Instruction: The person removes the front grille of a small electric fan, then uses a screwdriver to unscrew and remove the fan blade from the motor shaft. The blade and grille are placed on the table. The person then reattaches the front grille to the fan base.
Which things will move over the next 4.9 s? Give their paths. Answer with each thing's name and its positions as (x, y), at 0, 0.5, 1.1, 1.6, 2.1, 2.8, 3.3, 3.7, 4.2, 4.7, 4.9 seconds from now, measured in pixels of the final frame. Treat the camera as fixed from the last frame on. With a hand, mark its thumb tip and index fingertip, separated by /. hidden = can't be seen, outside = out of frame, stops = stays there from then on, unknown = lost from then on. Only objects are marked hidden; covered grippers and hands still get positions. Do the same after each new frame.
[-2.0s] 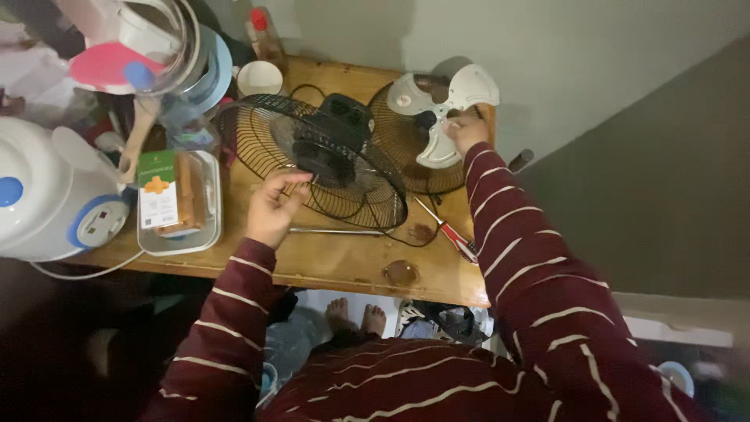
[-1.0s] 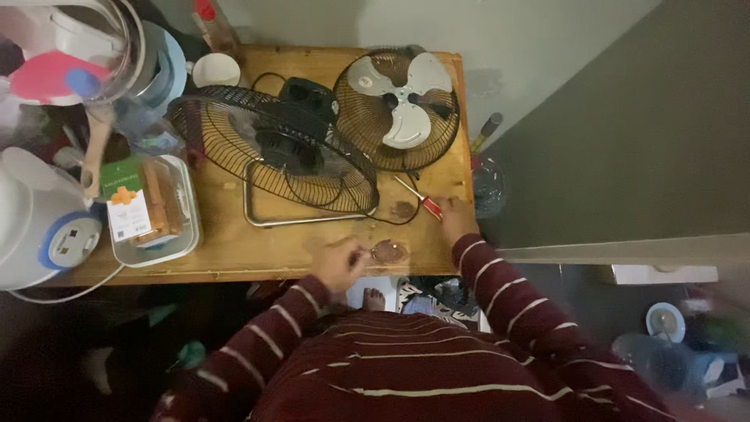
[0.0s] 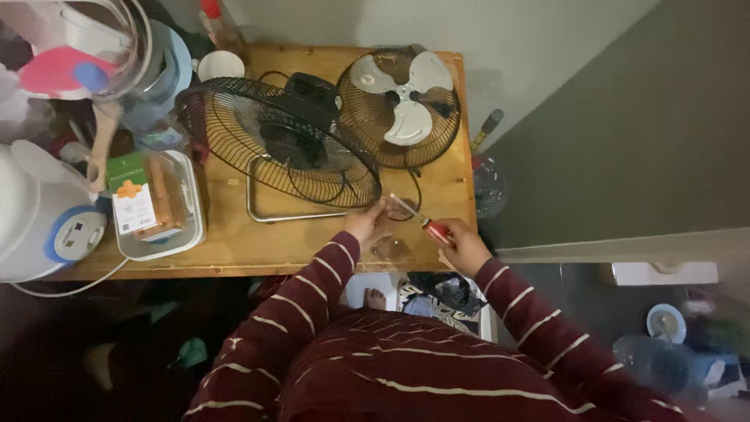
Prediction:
black electric fan body with rear grille and metal stand: (288, 138) (288, 138) (295, 149) (309, 166) (330, 123) (346, 116) (372, 104) (378, 100) (368, 117) (368, 116) (374, 118)
screwdriver with stars-and-stripes handle: (431, 227) (403, 167) (383, 191) (393, 212) (432, 132) (444, 112) (466, 83) (478, 68) (488, 73) (430, 76) (426, 79)
left hand: (384, 202)/(389, 204) (233, 205)/(236, 205) (158, 120)/(165, 117) (172, 123)/(184, 124) (212, 68)/(216, 70) (271, 127)/(268, 124) (252, 129)/(245, 127) (320, 146)/(326, 140) (320, 175)/(320, 163) (320, 183)/(323, 174) (325, 181)/(323, 164)
right hand: (442, 246)/(439, 224) (394, 178)/(391, 177) (378, 192)/(382, 198) (382, 217)/(386, 207) (413, 159)/(431, 136) (450, 147)/(463, 134) (469, 124)/(478, 117) (471, 97)/(473, 87) (518, 134)/(511, 85) (462, 147)/(461, 122) (460, 145)/(460, 120)

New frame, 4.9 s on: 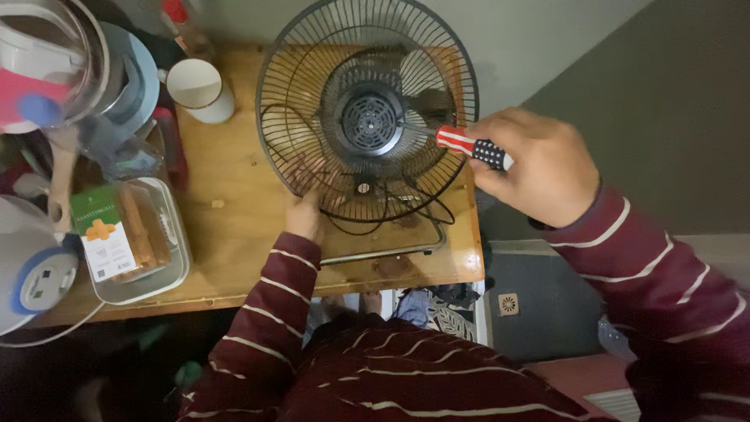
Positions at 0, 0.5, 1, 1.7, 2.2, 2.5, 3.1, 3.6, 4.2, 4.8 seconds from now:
black electric fan body with rear grille and metal stand: (369, 123) (369, 123) (372, 125) (371, 131) (384, 132) (383, 131) (381, 136) (350, 110) (367, 109) (374, 86)
screwdriver with stars-and-stripes handle: (459, 142) (458, 142) (458, 143) (437, 151) (439, 155) (453, 154) (450, 181) (423, 151) (443, 173) (436, 149)
left hand: (319, 189)/(315, 171) (317, 187)/(311, 165) (320, 190)/(317, 174) (319, 197)/(311, 173) (324, 196)/(322, 179) (325, 194)/(319, 171) (321, 192)/(325, 178) (291, 171)/(300, 172) (289, 153)/(295, 140) (310, 3)/outside
right hand: (473, 161)/(472, 134) (470, 161)/(470, 134) (471, 167)/(467, 134) (451, 193)/(443, 151) (440, 200)/(445, 151) (449, 181)/(473, 137) (439, 224)/(464, 185) (414, 188)/(433, 136) (434, 200)/(450, 157) (433, 170)/(449, 136)

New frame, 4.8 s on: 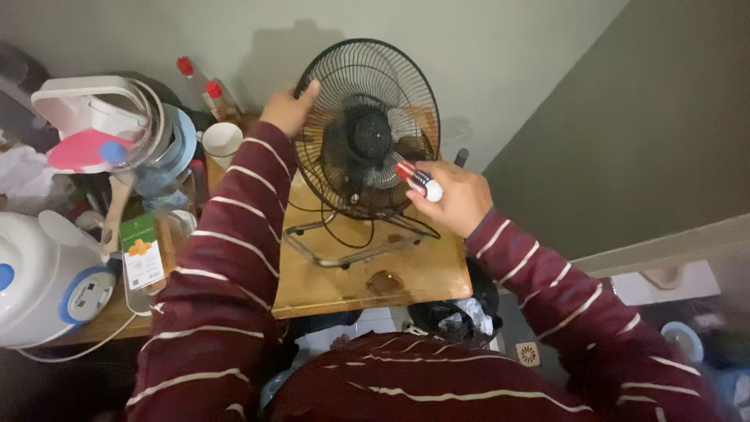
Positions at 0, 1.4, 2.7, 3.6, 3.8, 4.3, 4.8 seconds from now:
black electric fan body with rear grille and metal stand: (366, 141) (357, 153) (344, 155) (343, 153) (339, 153) (350, 188) (362, 198)
screwdriver with stars-and-stripes handle: (411, 176) (426, 175) (408, 180) (391, 157) (386, 144) (378, 150) (390, 167)
left hand: (313, 85)/(297, 83) (291, 87)/(288, 98) (274, 117)/(275, 115) (268, 118)/(271, 117) (261, 121)/(263, 121) (284, 164)/(285, 164) (301, 167)/(294, 171)
right hand: (411, 192)/(420, 165) (426, 190)/(436, 162) (421, 198)/(434, 185) (410, 186)/(397, 164) (401, 174)/(386, 163) (382, 157)/(376, 127) (386, 173)/(391, 154)

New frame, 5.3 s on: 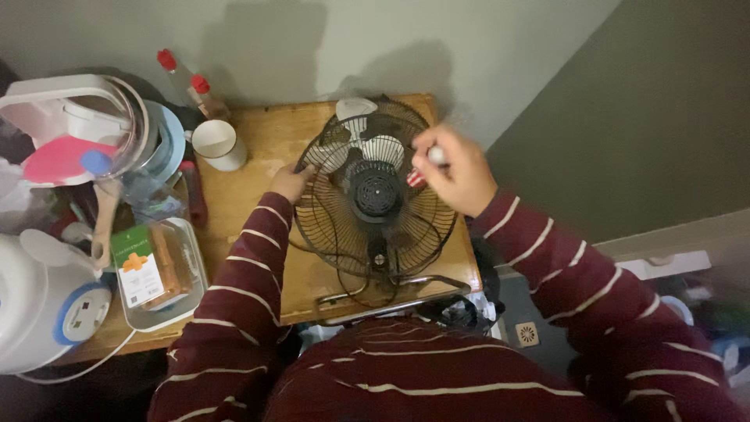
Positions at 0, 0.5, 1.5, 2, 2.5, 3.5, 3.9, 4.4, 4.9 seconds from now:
black electric fan body with rear grille and metal stand: (375, 202) (373, 214) (371, 206) (367, 208) (366, 211) (366, 213) (365, 210) (366, 217) (364, 217)
screwdriver with stars-and-stripes handle: (421, 172) (420, 183) (406, 166) (400, 164) (387, 171) (396, 180) (391, 184) (398, 170) (395, 167)
left hand: (311, 167)/(311, 169) (310, 182)/(308, 186) (316, 173)/(301, 162) (361, 196)/(357, 157) (386, 187)/(387, 177) (387, 206)/(383, 196) (389, 205)/(385, 190) (387, 193)/(391, 183) (391, 196)/(390, 186)
right hand: (423, 161)/(423, 150) (421, 152)/(434, 135) (418, 161)/(406, 154) (412, 153)/(394, 142) (376, 154)/(374, 130) (393, 165)/(398, 145) (370, 162)/(377, 143) (413, 158)/(401, 160) (396, 162)/(377, 140)

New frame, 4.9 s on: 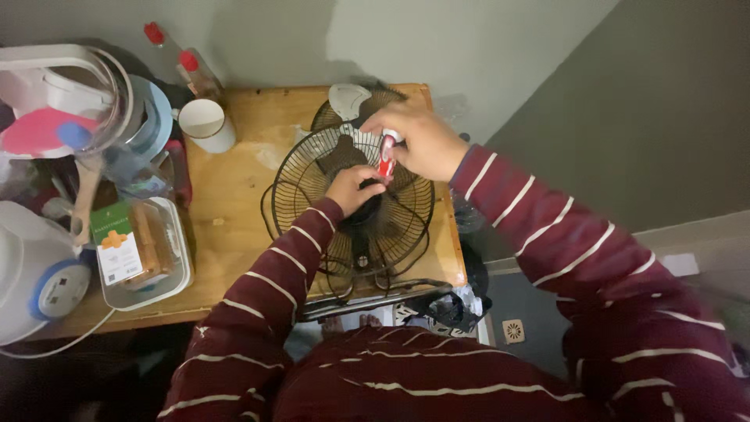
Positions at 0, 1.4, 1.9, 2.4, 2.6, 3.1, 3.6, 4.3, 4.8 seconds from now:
black electric fan body with rear grille and metal stand: (354, 209) (352, 207) (338, 200) (338, 200) (338, 200) (338, 200) (338, 200) (337, 212) (330, 214)
screwdriver with stars-and-stripes handle: (387, 159) (398, 146) (392, 152) (388, 146) (396, 153) (365, 167) (329, 168) (312, 181) (304, 188)
left hand: (382, 189)/(381, 179) (377, 196)/(370, 191) (336, 163)/(327, 163) (254, 190)/(256, 192) (251, 195)/(252, 193) (264, 186)/(262, 181) (282, 207)/(278, 200) (295, 218)/(282, 207) (335, 198)/(322, 182)
right hand: (388, 154)/(369, 130) (413, 136)/(410, 110) (435, 146)/(418, 145) (428, 132)/(419, 136) (437, 137)/(428, 137) (380, 153)/(385, 135) (330, 165)/(329, 141) (315, 182)/(302, 163) (312, 195)/(296, 173)

